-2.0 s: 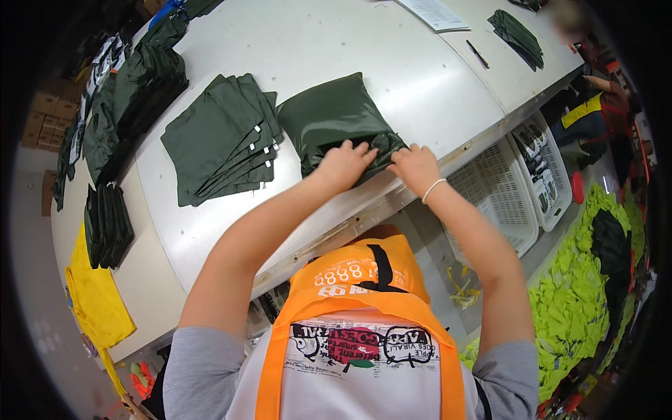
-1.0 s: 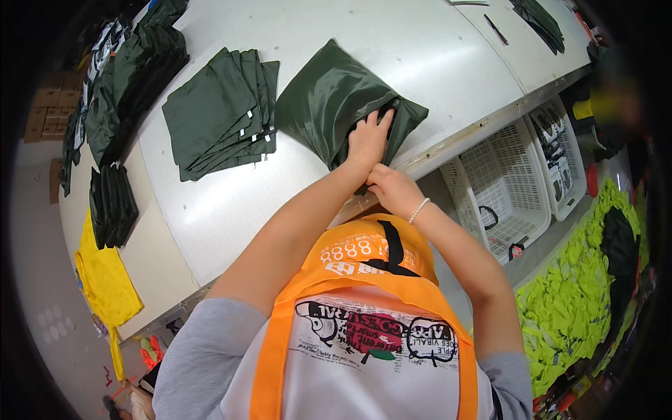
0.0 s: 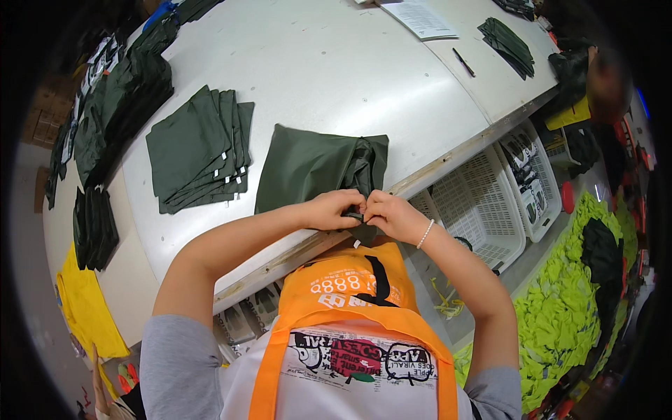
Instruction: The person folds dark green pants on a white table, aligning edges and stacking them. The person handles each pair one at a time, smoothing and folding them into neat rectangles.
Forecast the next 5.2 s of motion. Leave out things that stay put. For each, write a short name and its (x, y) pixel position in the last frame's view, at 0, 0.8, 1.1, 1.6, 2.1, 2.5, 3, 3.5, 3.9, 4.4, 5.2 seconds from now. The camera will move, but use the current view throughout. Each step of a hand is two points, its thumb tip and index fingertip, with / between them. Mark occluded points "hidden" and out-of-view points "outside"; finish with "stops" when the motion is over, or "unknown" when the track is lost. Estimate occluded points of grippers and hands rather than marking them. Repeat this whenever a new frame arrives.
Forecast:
dark green zip pouch with printed label: (317, 168) (311, 159) (316, 159) (315, 157) (312, 158) (314, 180) (299, 195) (299, 198) (299, 195) (294, 191) (323, 206)
left hand: (352, 225)/(362, 213) (376, 184)/(376, 162) (376, 194)/(375, 174) (367, 185)/(368, 175) (369, 177)/(365, 146) (379, 196)/(367, 164) (342, 169)/(331, 142) (362, 188)/(337, 154) (367, 193)/(341, 157) (341, 176)/(326, 149) (311, 153)/(300, 139)
right hand: (370, 225)/(369, 222) (380, 176)/(389, 167) (383, 179)/(392, 189) (380, 182)/(390, 188) (380, 177)/(390, 181) (381, 195)/(390, 197) (356, 152)/(355, 141) (339, 156)/(338, 148) (368, 180)/(363, 161) (358, 169)/(349, 149) (316, 138)/(315, 135)

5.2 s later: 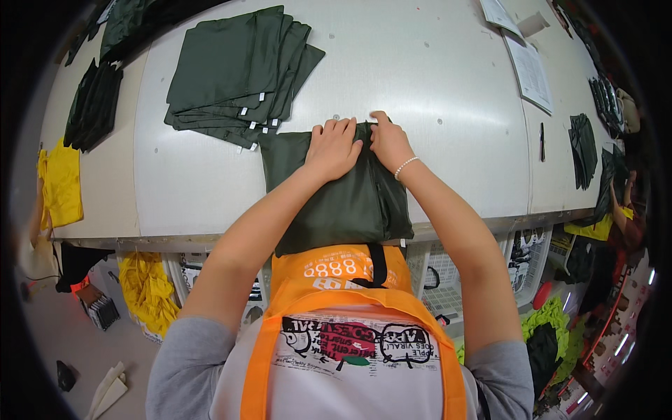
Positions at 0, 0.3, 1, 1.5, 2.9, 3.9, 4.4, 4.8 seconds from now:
dark green zip pouch with printed label: (338, 197) (340, 194) (345, 181) (355, 189) (194, 282) (194, 282) hidden hidden
folded dark green rain garment: (90, 103) (90, 103) (90, 103) (90, 103) (90, 103) (97, 95) (203, 182) (208, 187)
left hand: (356, 143)/(352, 121) (356, 123)/(351, 123) (358, 115)/(348, 120) (372, 232)/(362, 209) (120, 170)/(104, 167) (87, 133)/(82, 127) (198, 249)/(180, 223) (201, 231)/(192, 226)
right hand: (370, 130)/(370, 125) (367, 122)/(368, 121) (385, 248)/(387, 246) (440, 193)/(412, 198) (221, 124)/(224, 112) (262, 95)/(263, 81) (243, 152)/(256, 158) (222, 181)/(253, 158)

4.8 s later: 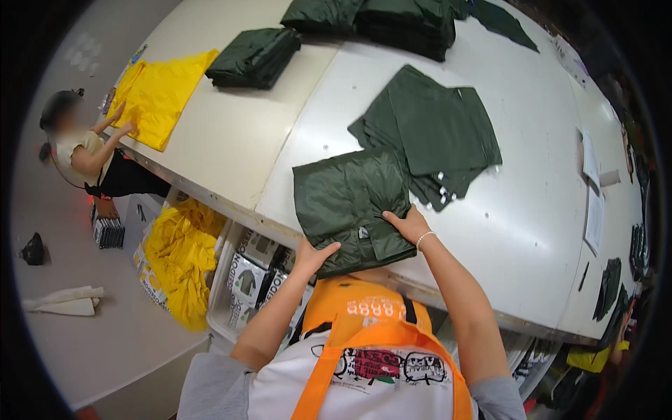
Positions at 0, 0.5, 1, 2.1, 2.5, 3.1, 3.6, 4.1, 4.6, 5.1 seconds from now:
folded dark green rain garment: (353, 210) (410, 214) (477, 228) (488, 321) (431, 287) (451, 266) (441, 288) (456, 280) (456, 266) (453, 254)
dark green zip pouch with printed label: (441, 124) (441, 124) (441, 124) (454, 213) (464, 207) (480, 209) (463, 217) (510, 252) (505, 230) (489, 221)
left hand: (337, 247)/(318, 235) (374, 242)/(363, 224) (451, 307)/(456, 298) (439, 244)/(443, 234) (457, 228)/(454, 225) (427, 222)/(419, 223) (484, 273)/(480, 256) (455, 272)/(486, 253) (429, 266)/(443, 252) (437, 273)/(443, 262)
right hand: (384, 216)/(406, 210) (419, 249)/(432, 241) (471, 258)/(498, 245) (473, 336)/(496, 330) (431, 329)/(464, 301) (451, 279)/(481, 268) (453, 278)/(462, 275) (492, 266)/(500, 261) (496, 248)/(504, 249) (485, 249)/(486, 246)

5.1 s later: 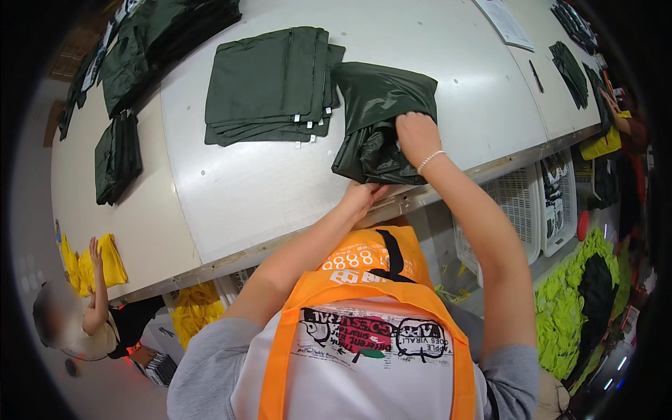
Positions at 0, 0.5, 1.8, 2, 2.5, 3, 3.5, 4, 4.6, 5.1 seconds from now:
folded dark green rain garment: (378, 155) (370, 164) hidden hidden (310, 189) (310, 167) (280, 156) (278, 152) (300, 145) (312, 156)
dark green zip pouch with printed label: (383, 100) (386, 107) (366, 152) (301, 164) (248, 182) (245, 174) (228, 172) (231, 170) (245, 162) (254, 164)
left hand: (379, 184)/(378, 169) (385, 201)/(390, 202) (380, 209)/(367, 186) (334, 217)/(317, 197) (306, 218)/(285, 197) (291, 201)/(298, 173) (275, 199)/(272, 172) (257, 178)/(251, 146) (277, 175)/(275, 140) (306, 185)/(307, 167)
right hand: (399, 127)/(398, 124) (374, 125)/(377, 106) (378, 201)/(376, 183) (326, 206)/(319, 187) (328, 203)/(326, 200) (310, 190)/(313, 187) (282, 184)/(276, 183) (288, 180)/(284, 185) (301, 181)/(296, 178) (329, 161)/(335, 154)

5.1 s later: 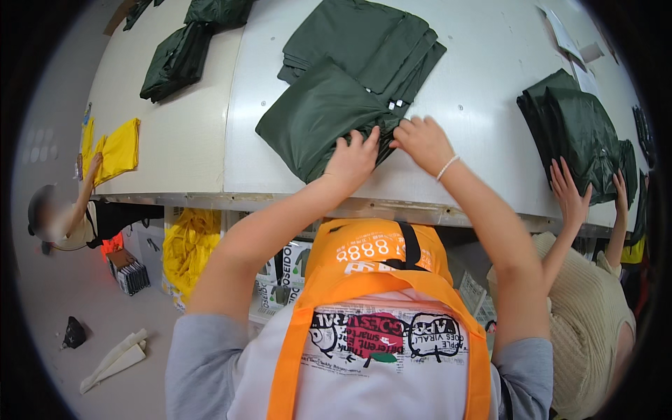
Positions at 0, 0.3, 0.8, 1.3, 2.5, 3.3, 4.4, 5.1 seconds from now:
folded dark green rain garment: (380, 134) (400, 143) (400, 128) (384, 148) hidden hidden hidden hidden
dark green zip pouch with printed label: (320, 118) (338, 123) (344, 116) (358, 125) (372, 131) (368, 136) (366, 152) (368, 158)
left hand: (362, 159)/(370, 142) (377, 167)/(392, 151) (380, 167)/(388, 140) (361, 185)/(358, 180) (412, 167)/(422, 132) (414, 145)/(411, 111) (409, 193)/(417, 160) (404, 146)/(409, 122)
right hand: (394, 147)/(402, 143) (392, 186)/(392, 175) (365, 190)/(365, 189) (356, 207)/(357, 208) (417, 177)/(424, 174) (425, 163)/(432, 165) (420, 192)/(422, 192) (412, 134)/(414, 134)

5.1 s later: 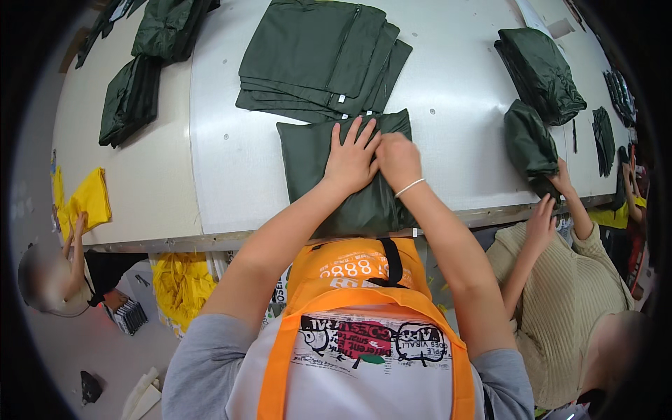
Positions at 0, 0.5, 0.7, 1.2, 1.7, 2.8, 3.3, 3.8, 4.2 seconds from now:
dark green zip pouch with printed label: (341, 176) (350, 190) (354, 184) (353, 182) (349, 175) (265, 279) (250, 296) (246, 270) hidden
left hand: (377, 159)/(378, 133) (371, 127)/(367, 120) (373, 123)/(370, 121) (371, 118)/(367, 120) (379, 114)/(371, 119) (253, 307)/(252, 304) (222, 295)/(214, 298) (195, 95)/(177, 96) (215, 95)/(188, 96)
right hand: (383, 146)/(386, 145) (385, 122)/(383, 121) (380, 119)/(379, 121) (379, 121)/(381, 123) (400, 188)/(399, 185) (271, 245)/(278, 224) (239, 201)/(237, 194) (269, 54)/(280, 46) (187, 28)/(210, 28)

